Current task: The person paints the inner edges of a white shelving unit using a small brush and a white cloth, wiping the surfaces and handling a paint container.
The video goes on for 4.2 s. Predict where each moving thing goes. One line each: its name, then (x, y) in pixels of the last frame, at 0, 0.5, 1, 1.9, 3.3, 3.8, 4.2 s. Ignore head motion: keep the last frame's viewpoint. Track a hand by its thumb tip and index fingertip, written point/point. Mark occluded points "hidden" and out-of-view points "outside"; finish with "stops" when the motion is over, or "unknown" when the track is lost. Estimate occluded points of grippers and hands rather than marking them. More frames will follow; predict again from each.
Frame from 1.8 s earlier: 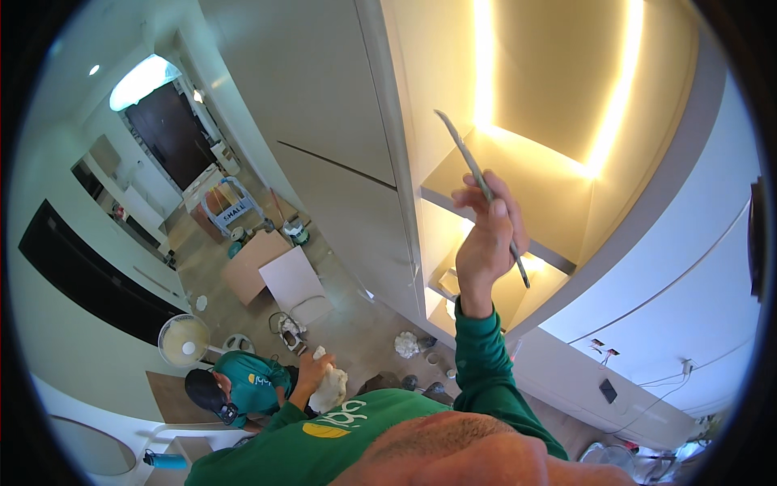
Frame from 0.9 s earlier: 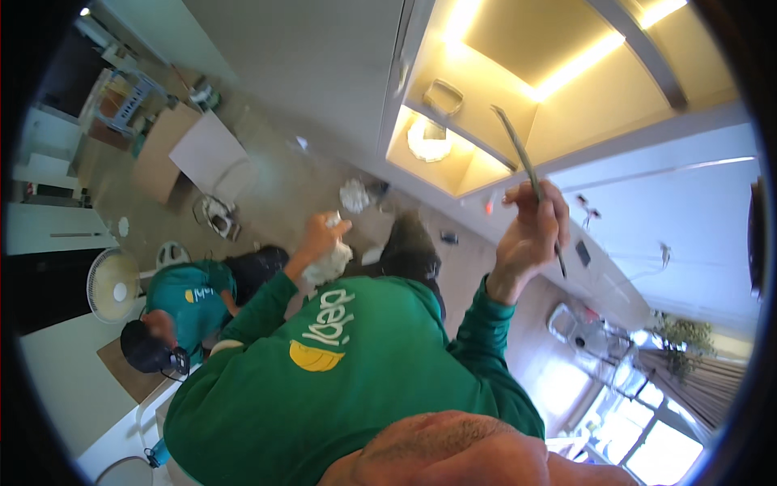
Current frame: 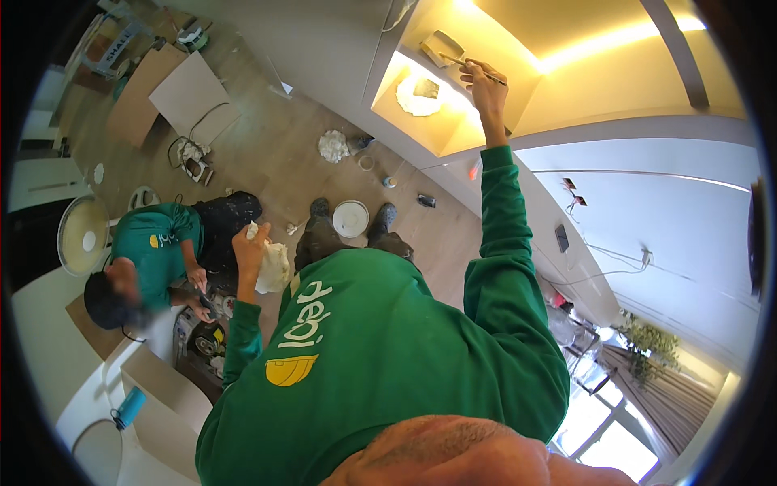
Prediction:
thin paintbrush: (475, 68) (483, 75) (580, 2) hidden hidden hidden hidden
white wiping cloth: (273, 265) (319, 278) (307, 242) (296, 235) (292, 235) (299, 228) (301, 230)
left hand: (266, 225)/(266, 235) (305, 239)/(306, 249) (298, 200)/(296, 209) (282, 196)/(282, 205) (280, 194)/(281, 202) (287, 189)/(286, 195) (289, 191)/(289, 200)
right hand: (471, 63)/(466, 61) (486, 73)/(479, 68) (572, 4)/outside unknown

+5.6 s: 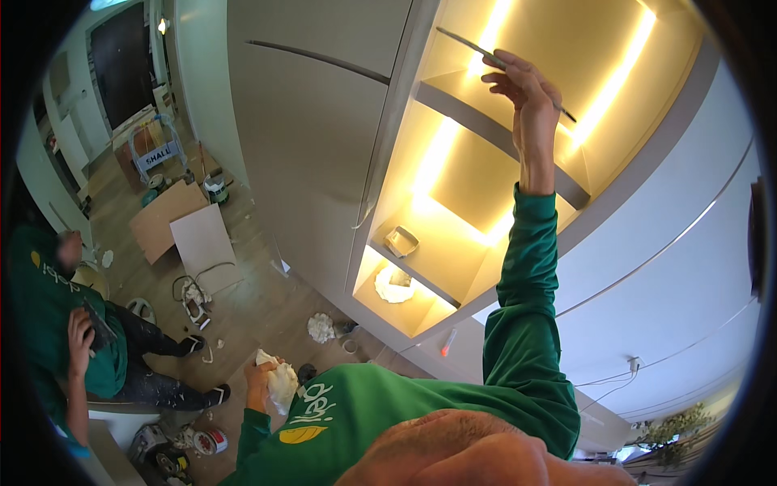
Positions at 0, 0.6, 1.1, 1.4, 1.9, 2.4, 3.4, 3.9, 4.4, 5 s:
thin paintbrush: (510, 68) (493, 87) (484, 103) (475, 110) (463, 131) (490, 87) (492, 91) (563, 99) (552, 100) (560, 109)
white wiping cloth: (280, 382) (288, 379) (286, 384) (290, 382) (288, 388) (295, 389) (290, 340) outside hidden outside
left hand: (274, 364)/(272, 358) (282, 370)/(288, 360) (274, 367)/(280, 363) (279, 375)/(291, 363) (273, 379)/(284, 370) (284, 374)/(293, 368) (272, 309)/(284, 310) outside outside (403, 4)/outside
right hand: (513, 70)/(495, 55) (489, 91)/(476, 76) (480, 105)/(468, 90) (471, 117)/(461, 99) (462, 135)/(450, 119) (488, 80)/(474, 70) (495, 83)/(483, 70) (567, 89)/(559, 75) (554, 89)/(555, 78) (560, 94)/(565, 82)

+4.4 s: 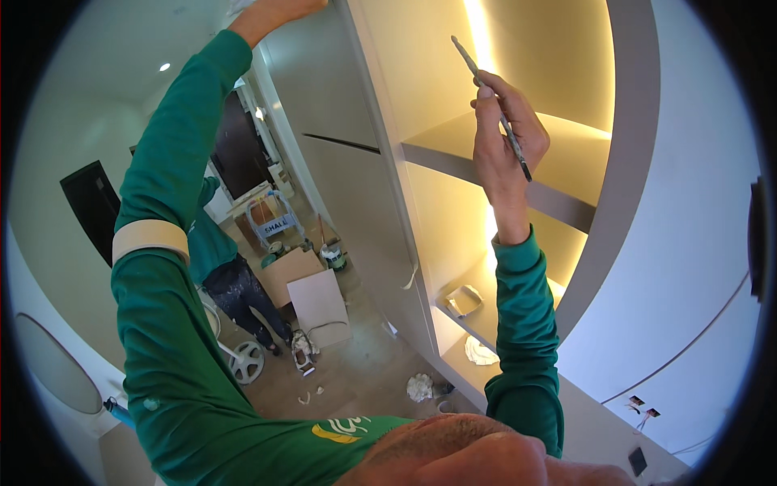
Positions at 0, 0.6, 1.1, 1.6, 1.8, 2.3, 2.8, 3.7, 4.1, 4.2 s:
thin paintbrush: (494, 104) (507, 109) (506, 107) (504, 101) (510, 104) (485, 266) (487, 352) (485, 315) (488, 313) (487, 306)
white wiping cloth: (239, 6) (289, 74) (330, 174) (348, 410) (347, 402) (342, 370) (342, 368) (343, 397) (401, 358) (411, 355)
left hand: outside (352, 84)/(372, 68) (383, 197)/(395, 187) (346, 376)/(347, 386) (351, 378)/(350, 382) (356, 348)/(359, 348) (365, 347)/(358, 350) (363, 375)/(363, 372) (438, 339)/(435, 323) (453, 332)/(441, 313)
right hand: (486, 90)/(484, 78) (494, 92)/(492, 76) (497, 82)/(493, 71) (498, 87)/(493, 74) (508, 92)/(502, 74) (484, 290)/(494, 253) (489, 350)/(489, 342) (481, 308)/(478, 309) (487, 305)/(485, 305) (486, 302)/(484, 302)

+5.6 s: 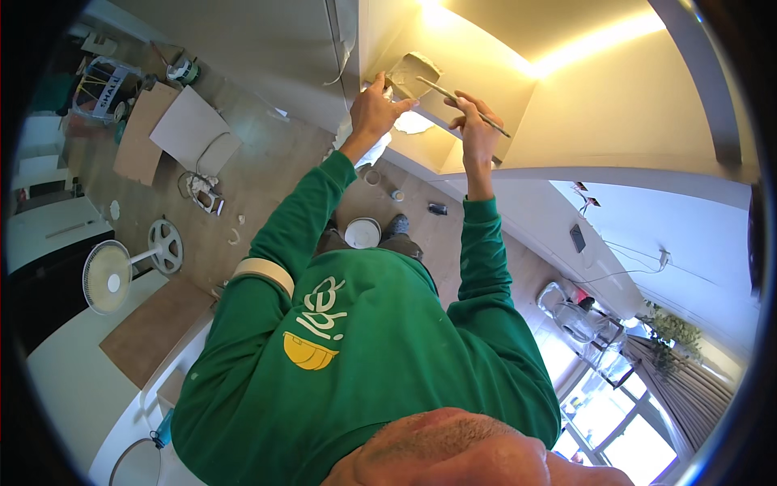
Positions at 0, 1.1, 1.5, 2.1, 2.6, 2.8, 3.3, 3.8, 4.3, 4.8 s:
thin paintbrush: (464, 106) (472, 123) (467, 125) (510, 115) hidden hidden hidden hidden hidden hidden
white wiping cloth: (364, 140) (360, 136) (358, 137) (353, 151) (279, 264) hidden hidden hidden hidden hidden
left hand: (418, 105)/(381, 73) (418, 103)/(380, 73) (417, 103)/(381, 73) (411, 113)/(376, 84) (288, 245)/(280, 243) (290, 268)/(285, 267) (273, 242)/(274, 244) (282, 257)/(282, 252) stops
right hand: (461, 99)/(453, 94) (470, 125)/(467, 115) (464, 132)/(460, 119) (524, 125)/(509, 103) unknown

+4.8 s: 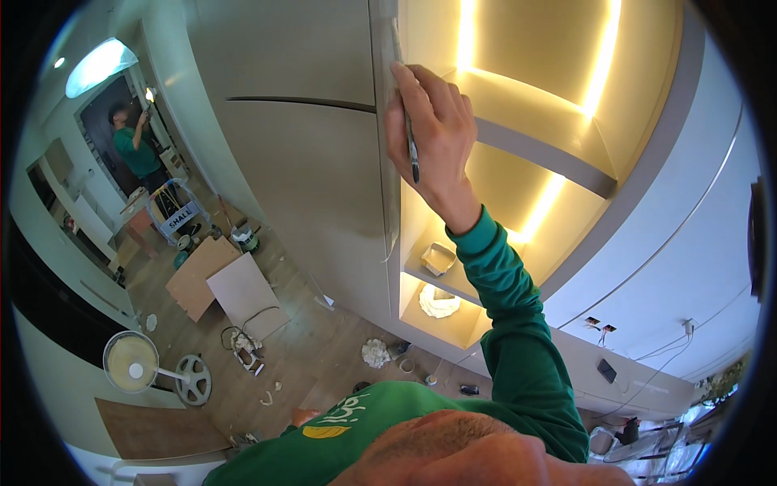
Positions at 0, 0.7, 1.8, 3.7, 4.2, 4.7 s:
thin paintbrush: (406, 97) (484, 26) (461, 50) (401, 202) (393, 224) (380, 241)
right hand: (395, 108)/(398, 69) (474, 28)/(460, 10) (453, 52)/(443, 35) (457, 197)/(446, 184) (449, 219)/(442, 206) (444, 241)/(436, 231)

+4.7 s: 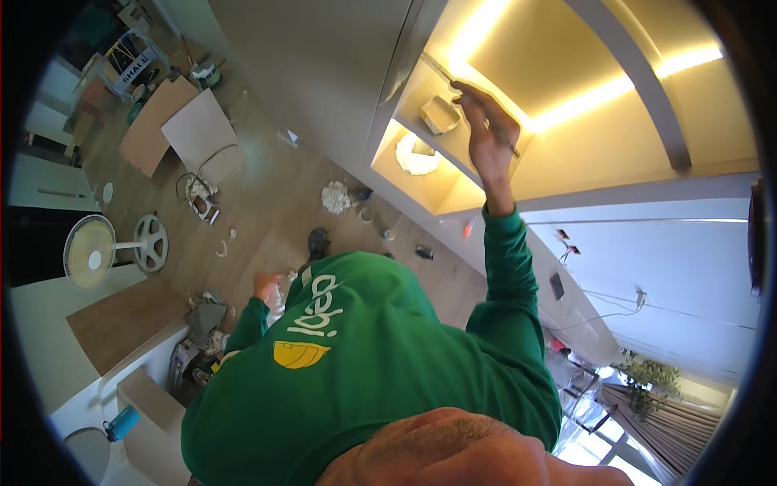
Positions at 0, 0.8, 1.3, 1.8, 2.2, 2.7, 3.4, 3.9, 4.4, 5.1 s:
thin paintbrush: (474, 100) (456, 133) (461, 138) (497, 152) stops
white wiping cloth: (276, 304) (300, 307) (286, 271) (313, 210) (406, 152) (437, 41) (436, 47) (427, 155) (401, 131) (436, 50)
left hand: (279, 273)/(279, 278) (293, 269)/(289, 278) (289, 232)/(284, 241) (336, 160)/(331, 163) (378, 63)/(417, 66) (274, 211)/(265, 213) (276, 298)/(273, 292) (275, 221)/(272, 226) (372, 113)/(378, 111) (267, 250)/(264, 260)
right hand: (468, 102)/(460, 86) (487, 132)/(472, 135) (474, 137)/(456, 141) (481, 144)/(458, 147) (413, 119)/(431, 84) outside outside (434, 101)/(431, 75) (441, 118)/(436, 113) outside

